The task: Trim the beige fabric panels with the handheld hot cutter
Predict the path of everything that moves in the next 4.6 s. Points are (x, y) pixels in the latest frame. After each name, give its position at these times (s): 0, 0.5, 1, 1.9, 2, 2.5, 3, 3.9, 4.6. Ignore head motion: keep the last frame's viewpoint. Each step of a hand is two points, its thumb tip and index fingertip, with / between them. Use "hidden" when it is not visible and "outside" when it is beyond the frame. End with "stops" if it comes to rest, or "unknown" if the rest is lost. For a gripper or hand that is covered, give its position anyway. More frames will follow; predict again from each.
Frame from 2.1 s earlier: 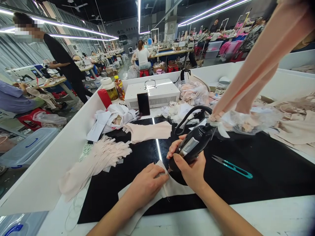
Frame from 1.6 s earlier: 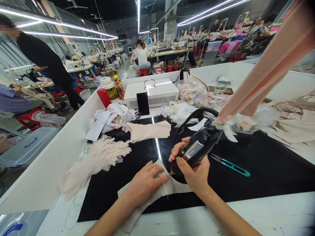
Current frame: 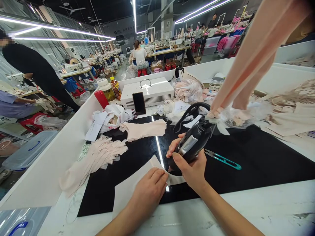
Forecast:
black handheld hot cutter: (191, 144) (187, 144) (211, 152) (216, 153) (214, 151) (201, 148) (203, 147) (204, 146) (197, 145)
left hand: (165, 182)/(170, 178) (165, 182)/(170, 178) (171, 182)/(175, 180) (168, 184)/(175, 179) (168, 184)/(175, 179) (169, 183)/(175, 178) (169, 187)/(176, 179) stops
right hand: (170, 151)/(180, 140) (166, 151)/(176, 142) (185, 157)/(196, 144) (188, 159)/(198, 146) (187, 157)/(197, 143) (178, 155)/(188, 144) (179, 154)/(188, 141) (180, 153)/(190, 141) (177, 151)/(185, 140)

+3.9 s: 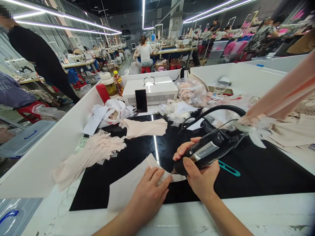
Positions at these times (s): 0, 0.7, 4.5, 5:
black handheld hot cutter: (207, 149) (200, 148) hidden hidden
beige fabric panel: (134, 184) (135, 184) hidden (134, 159)

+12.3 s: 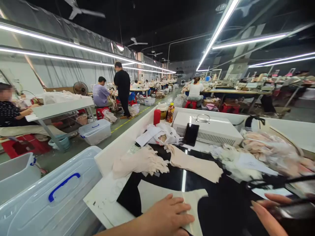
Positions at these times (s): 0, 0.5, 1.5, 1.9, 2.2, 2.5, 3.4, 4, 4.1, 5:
black handheld hot cutter: outside (292, 233) (273, 231) (271, 230) (272, 229) (274, 232) (272, 224) (278, 235) stops
left hand: outside/(192, 219) (192, 235)/(191, 224) (197, 235)/outside outside outside (201, 231)/(197, 233) (201, 233)/(197, 234) (199, 229)/(196, 226) (200, 227)/(197, 226) (202, 233)/(201, 235)

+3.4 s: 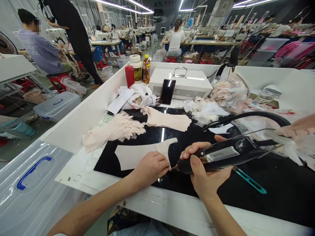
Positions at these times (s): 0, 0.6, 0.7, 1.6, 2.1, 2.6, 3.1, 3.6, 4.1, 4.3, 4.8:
black handheld hot cutter: (222, 154) (225, 161) (225, 161) (225, 162) (225, 159) (227, 160) (230, 159) (223, 155) (222, 156) (228, 159) (247, 150)
beige fabric panel: (146, 155) (146, 155) (146, 155) (146, 156) (146, 155) (146, 155) (146, 155) (146, 156) (146, 155) (146, 156) (143, 165)
left hand: (170, 168)/(167, 169) (169, 166)/(167, 165) (169, 164)/(168, 164) (171, 168)/(170, 169) (171, 168)/(170, 168) (170, 166)/(169, 168) (170, 166)/(169, 168) (170, 166)/(169, 168) (170, 166)/(170, 167) (169, 168)/(171, 168) (168, 180)/(171, 180)
right hand: (187, 152)/(215, 139) (190, 157)/(217, 143) (190, 157)/(217, 143) (190, 157)/(217, 143) (191, 157)/(218, 142) (191, 157)/(218, 143) (192, 154)/(220, 141) (189, 152)/(217, 139) (188, 152)/(214, 140) (193, 154)/(219, 141) (211, 145)/(242, 136)

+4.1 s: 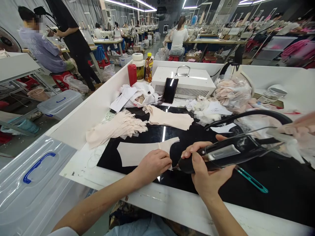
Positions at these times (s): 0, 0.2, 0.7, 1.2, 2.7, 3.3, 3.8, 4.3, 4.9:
black handheld hot cutter: (224, 153) (230, 156) (249, 147) (236, 144) (239, 143) (238, 144) (240, 147) (242, 145) (244, 145)
beige fabric panel: (147, 153) (147, 153) (145, 162) (142, 164) stops
left hand: (171, 164)/(171, 165) (170, 166)/(172, 165) (169, 177)/(172, 177) (181, 166)/(177, 171) (180, 165)/(178, 171) (180, 161)/(177, 167) stops
right hand: (190, 149)/(216, 138) (195, 151)/(221, 139) (213, 143)/(244, 134) (204, 141)/(229, 133) (203, 142)/(232, 134) (203, 142)/(231, 135) (204, 143)/(234, 134) (207, 142)/(236, 133) (207, 142)/(237, 132)

